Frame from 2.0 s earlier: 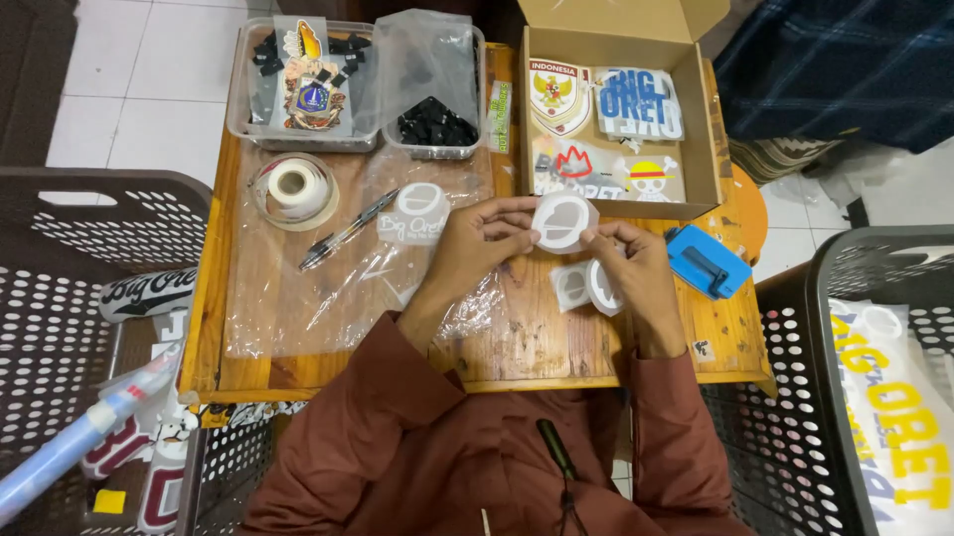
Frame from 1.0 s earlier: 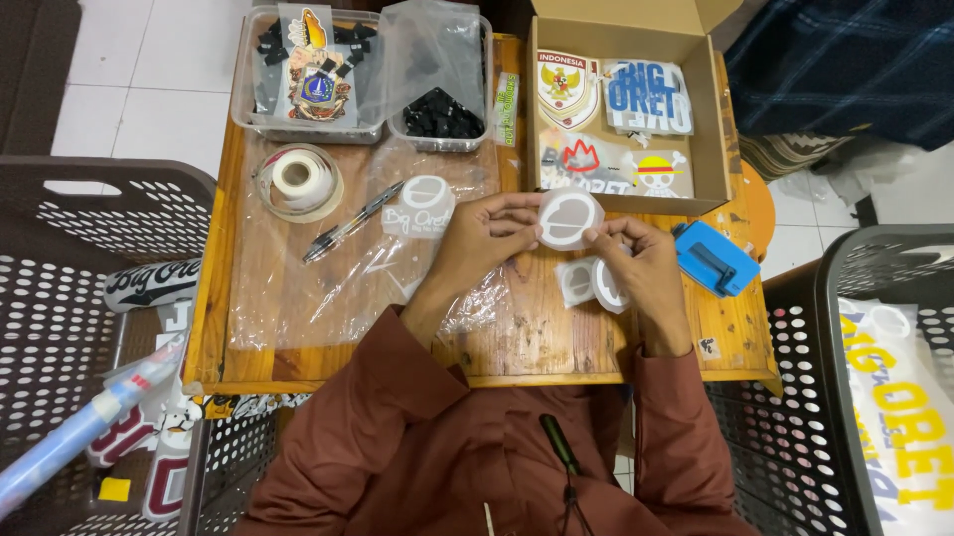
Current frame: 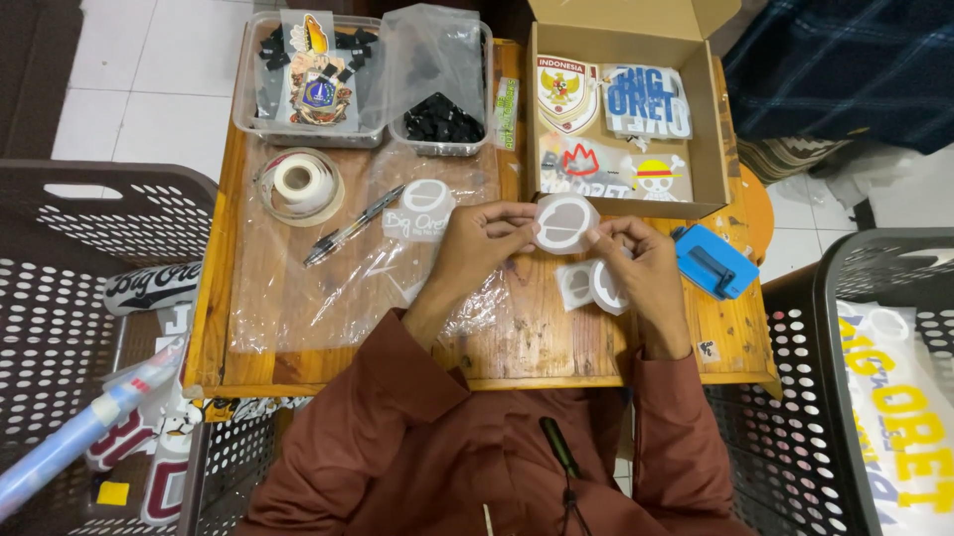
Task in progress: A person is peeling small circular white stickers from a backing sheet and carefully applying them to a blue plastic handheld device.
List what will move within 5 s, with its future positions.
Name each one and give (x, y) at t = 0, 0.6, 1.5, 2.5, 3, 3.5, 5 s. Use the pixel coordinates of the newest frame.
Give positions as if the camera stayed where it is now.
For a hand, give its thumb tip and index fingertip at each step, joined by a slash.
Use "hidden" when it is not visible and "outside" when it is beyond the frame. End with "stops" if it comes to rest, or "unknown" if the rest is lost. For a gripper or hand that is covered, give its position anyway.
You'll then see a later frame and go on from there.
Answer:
round white logo sticker stack: (565, 223) (564, 225) (569, 231) (570, 230) (566, 231) (547, 236) (559, 250)
round white logo sticker: (607, 287) (573, 229) hidden hidden hidden hidden hidden
small square translucent sticker: (575, 284) (575, 284) (575, 284) (575, 284) (575, 284) (578, 284) (595, 270)
left hand: (538, 233)/(538, 209) (533, 232)/(536, 211) (538, 240)/(548, 216) (541, 232)/(545, 211) (547, 239)/(548, 218) (533, 234)/(533, 225) (542, 252)/(543, 245)
right hand: (587, 238)/(593, 237) (583, 243)/(587, 223) (586, 240)/(608, 195) (586, 240)/(606, 204) (581, 241)/(596, 208) (580, 303)/(576, 263) (593, 283)/(597, 257)

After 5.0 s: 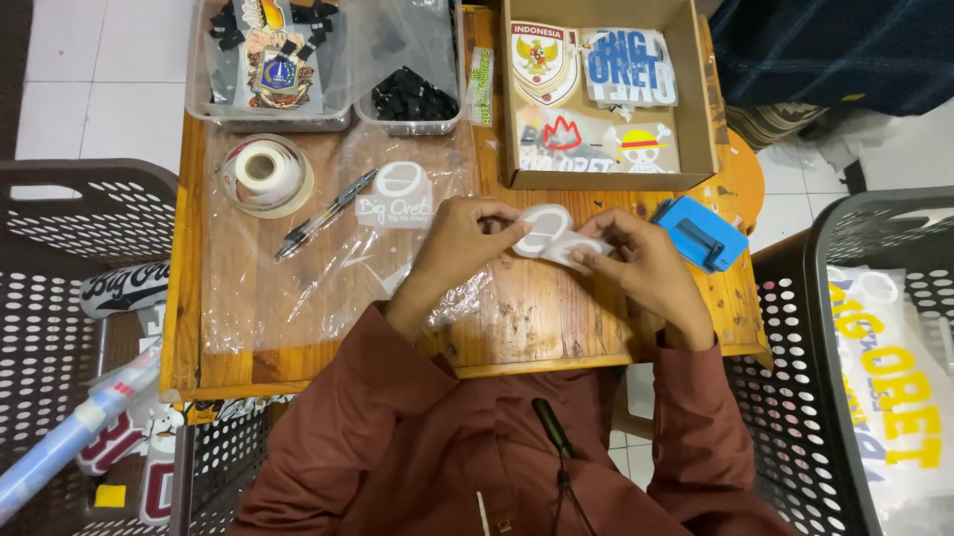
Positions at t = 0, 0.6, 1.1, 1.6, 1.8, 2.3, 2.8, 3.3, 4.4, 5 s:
small square translucent sticker: (578, 250) (558, 247) (559, 243) hidden hidden hidden hidden hidden hidden hidden
left hand: (524, 233)/(525, 226) (536, 246)/(536, 230) (535, 247)/(537, 232) (534, 238)/(538, 224) (534, 238)/(539, 224) (532, 234)/(541, 225) (528, 228)/(532, 214) (530, 218)/(531, 206) (532, 228)/(531, 213) (536, 231)/(533, 227)
right hand: (578, 263)/(582, 236) (558, 259)/(559, 242) (557, 250)/(562, 228) (559, 244)/(567, 224) (559, 242)/(568, 224) (560, 240)/(570, 215) (573, 233)/(574, 199) (571, 226)/(572, 219) (572, 226)/(577, 208) (671, 479)/(654, 496)

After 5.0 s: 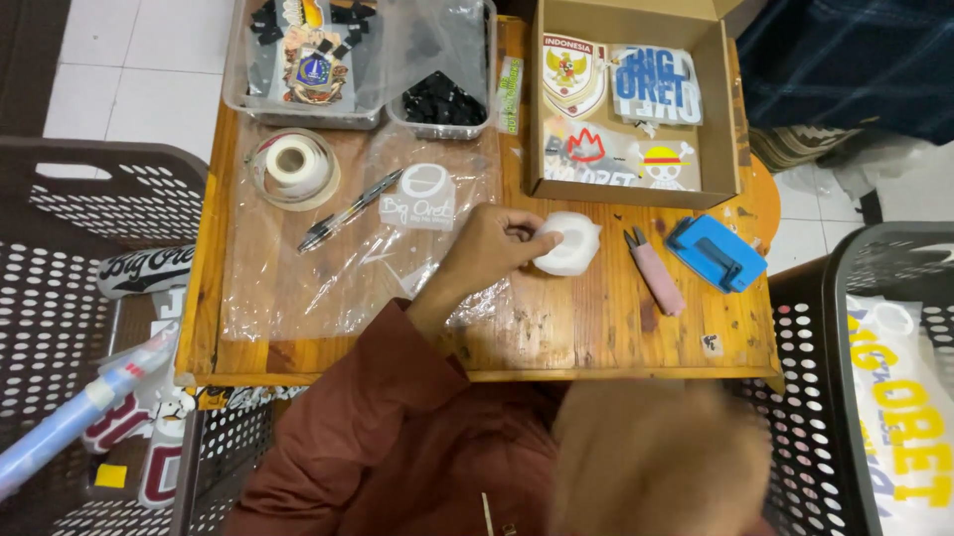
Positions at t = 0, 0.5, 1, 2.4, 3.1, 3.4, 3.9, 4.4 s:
round white logo sticker stack: (566, 243) (568, 239) (564, 236) (509, 184) (528, 201) stops
blue plastic hole punch: (715, 253) (715, 253) (715, 253) (722, 255) (614, 183) (604, 195) stops
left hand: (559, 239)/(555, 234) (559, 233)/(555, 229) (557, 233)/(555, 230) (497, 181)/(493, 185) (519, 201)/(513, 202) stops

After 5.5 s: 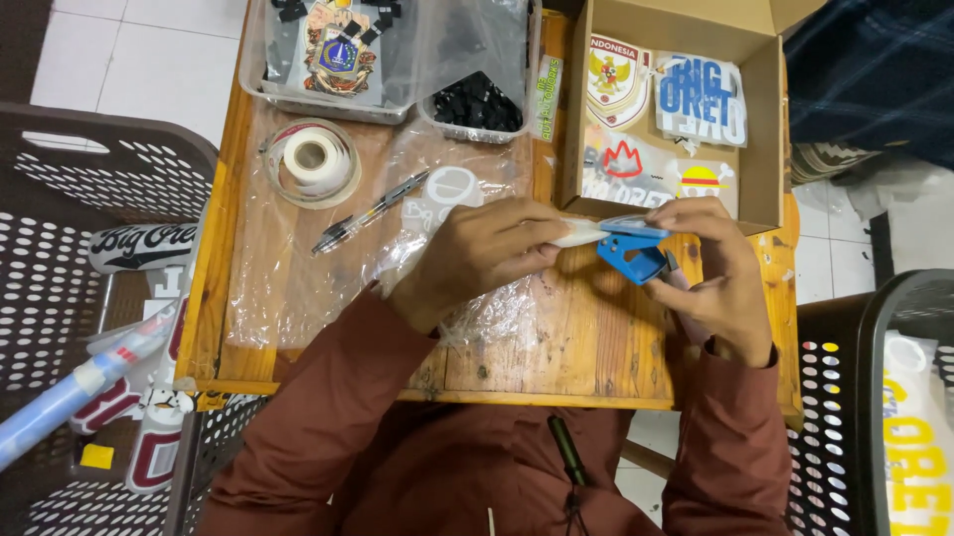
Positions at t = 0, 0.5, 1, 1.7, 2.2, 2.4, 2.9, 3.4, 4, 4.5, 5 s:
round white logo sticker stack: (578, 232) (575, 216) (561, 206) (568, 220) (569, 222) (569, 220) (569, 215) (564, 218) (551, 203) (556, 213) (556, 231)
blue plastic hole punch: (635, 250) (647, 256) (597, 295) (600, 294) (600, 294) (600, 294) (600, 294) (600, 294) (594, 293) (648, 211) (628, 224)
left hand: (564, 235)/(567, 236) (556, 228)/(559, 224) (547, 202)/(546, 201) (555, 215)/(555, 211) (560, 218)/(559, 212) (560, 216)/(560, 210) (555, 212)/(554, 206) (555, 218)/(555, 215) (543, 201)/(541, 198) (547, 212)/(545, 207) (552, 231)/(552, 229)
right hand: (636, 274)/(661, 222) (641, 284)/(685, 230) (600, 316)/(576, 264) (583, 228)/(588, 201) (585, 226)/(584, 213) (584, 227)/(584, 210) (578, 238)/(579, 215) (575, 243)/(575, 221) (570, 295)/(589, 284) (634, 251)/(668, 169) (605, 256)/(624, 178)

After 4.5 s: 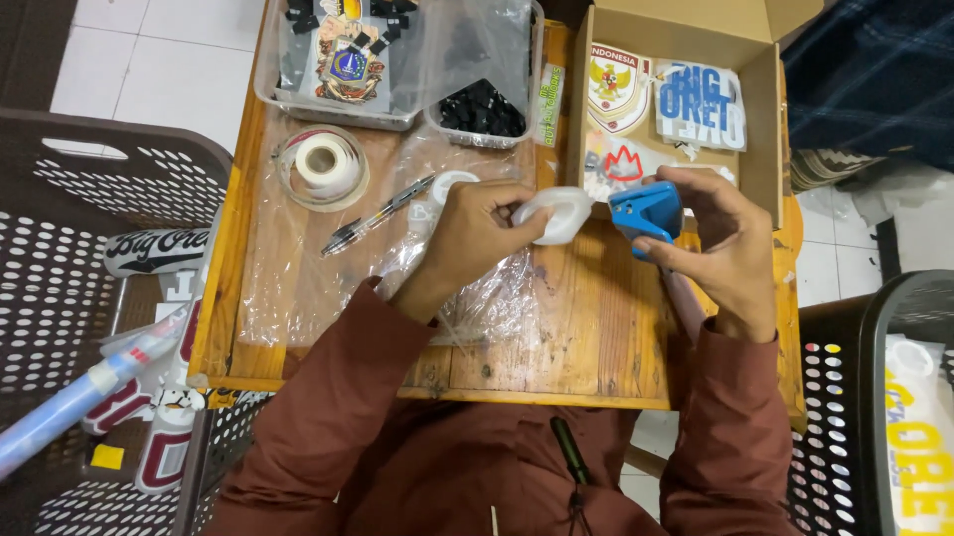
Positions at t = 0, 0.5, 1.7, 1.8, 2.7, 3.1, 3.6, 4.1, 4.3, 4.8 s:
round white logo sticker stack: (556, 214) (557, 232) (552, 226) (554, 226) (551, 237) (551, 256) (551, 266) (552, 263) (552, 263) (542, 251)
blue plastic hole punch: (647, 213) (626, 224) (613, 225) (613, 226) (603, 234) (609, 244) (611, 259) (611, 248) (614, 246) (615, 256)
left hand: (548, 214)/(546, 209) (552, 232)/(552, 230) (556, 226)/(567, 222) (553, 227)/(566, 223) (549, 237)/(547, 230) (548, 255)/(550, 245) (544, 262)/(548, 252) (548, 262)/(553, 251) (552, 262)/(555, 252) (558, 252)/(555, 258)
right hand: (633, 251)/(666, 172) (604, 256)/(622, 180) (611, 258)/(622, 186) (613, 258)/(623, 192) (594, 268)/(607, 195) (599, 240)/(598, 193) (601, 242)/(596, 208) (596, 253)/(598, 205) (587, 273)/(600, 203) (601, 287)/(621, 231)

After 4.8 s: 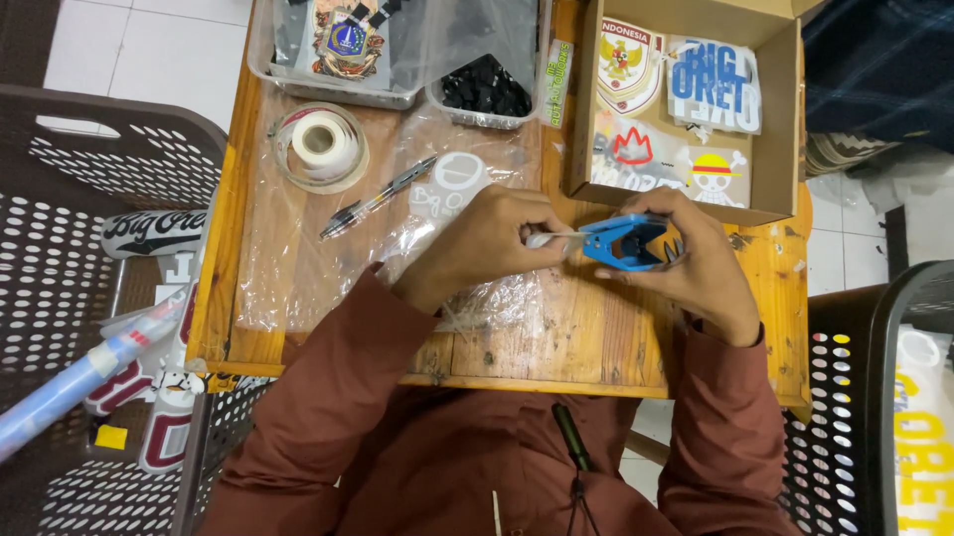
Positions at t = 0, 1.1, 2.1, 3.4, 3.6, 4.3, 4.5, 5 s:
round white logo sticker stack: (549, 237) (575, 247) (559, 235) (575, 241) (572, 246) (571, 244) (573, 241) (577, 239)
blue plastic hole punch: (623, 243) (615, 250) (620, 248) (624, 256) (626, 269) (627, 266) (627, 257) (630, 243)
left hand: (564, 238)/(561, 244) (579, 246)/(565, 252) (562, 231)/(561, 244) (575, 241)/(583, 231) (570, 242)/(573, 229) (574, 242)/(575, 228) (577, 238)/(585, 224) (584, 229)/(594, 217)
right hand: (608, 274)/(630, 217) (607, 266)/(632, 246) (607, 262)/(631, 224) (615, 250)/(626, 186) (618, 231)/(612, 195) (614, 235)/(616, 201) (611, 245)/(622, 194) (603, 263)/(630, 188)

